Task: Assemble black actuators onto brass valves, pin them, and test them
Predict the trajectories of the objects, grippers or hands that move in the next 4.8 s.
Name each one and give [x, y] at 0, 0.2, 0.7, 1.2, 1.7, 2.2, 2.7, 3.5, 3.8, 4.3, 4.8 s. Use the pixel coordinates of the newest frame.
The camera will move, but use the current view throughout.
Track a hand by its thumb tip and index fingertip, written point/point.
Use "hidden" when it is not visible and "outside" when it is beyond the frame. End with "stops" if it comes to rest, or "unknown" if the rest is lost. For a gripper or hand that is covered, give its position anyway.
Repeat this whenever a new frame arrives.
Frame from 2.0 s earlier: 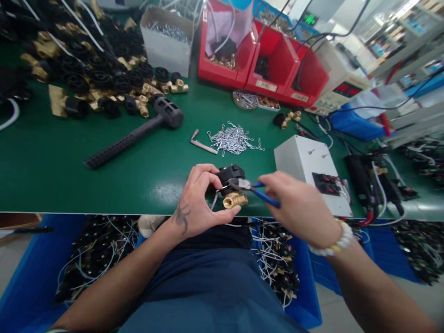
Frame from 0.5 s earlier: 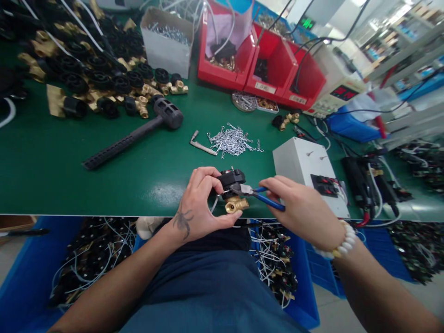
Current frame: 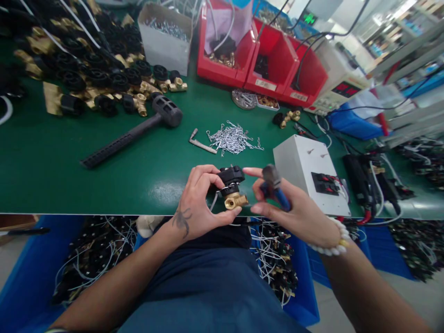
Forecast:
blue-handled pliers: [275, 187] [251, 196] [274, 185] [368, 180] [254, 192] [371, 174] [253, 194] [263, 191] [254, 193] [285, 194] [253, 202]
right hand: [247, 202]/[239, 175] [234, 210]/[223, 185] [250, 198]/[245, 178] [269, 199]/[266, 182] [269, 189]/[261, 186] [288, 178]/[286, 174] [273, 190]/[265, 186] [276, 188]/[267, 184] [273, 192]/[263, 191] [253, 201]/[244, 177] [237, 210]/[225, 190]

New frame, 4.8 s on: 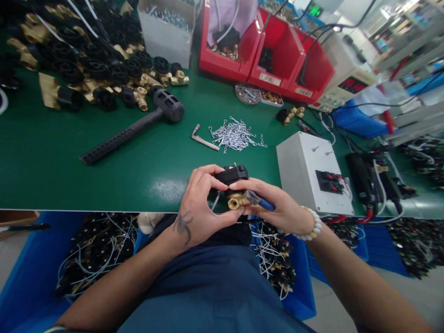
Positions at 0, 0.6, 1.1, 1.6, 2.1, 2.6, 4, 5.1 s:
black actuator with brass valve: [234, 185] [234, 184] [234, 183] [234, 184] [234, 178] [271, 193] [280, 178] [287, 187]
blue-handled pliers: [258, 200] [316, 185] [254, 191] [284, 185] [254, 178] hidden [266, 185] [266, 185]
left hand: [237, 203]/[225, 190] [236, 203]/[223, 188] [236, 203]/[223, 186] [236, 204]/[222, 186] [238, 201]/[225, 179] [264, 202]/[266, 200] [284, 154]/[270, 166] [308, 206]/[274, 164]
right hand: [242, 207]/[229, 187] [286, 183]/[281, 174] [275, 187]/[266, 186] [267, 187]/[261, 181] [248, 184]/[256, 163] [281, 194]/[273, 164] [326, 136]/[330, 131] [316, 141]/[314, 145]

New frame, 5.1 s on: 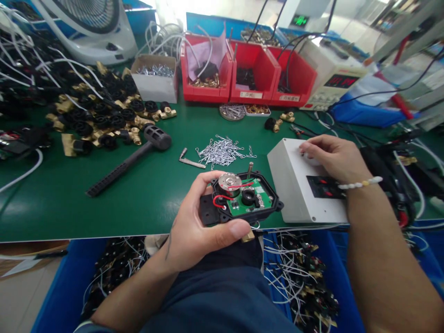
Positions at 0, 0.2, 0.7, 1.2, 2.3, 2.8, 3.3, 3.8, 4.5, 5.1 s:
black actuator with brass valve: [239, 203] [242, 204] [244, 205] [240, 199] [230, 190] [199, 192] [199, 199] [203, 201] [232, 194] [235, 196]
left hand: [251, 220]/[233, 180] [254, 225]/[236, 182] [253, 211]/[240, 182] [220, 171]/[243, 175] [212, 170]/[241, 181] [205, 173]/[230, 180] [198, 169]/[235, 188] [203, 174]/[238, 190] [222, 177]/[224, 171] [229, 178]/[226, 179]

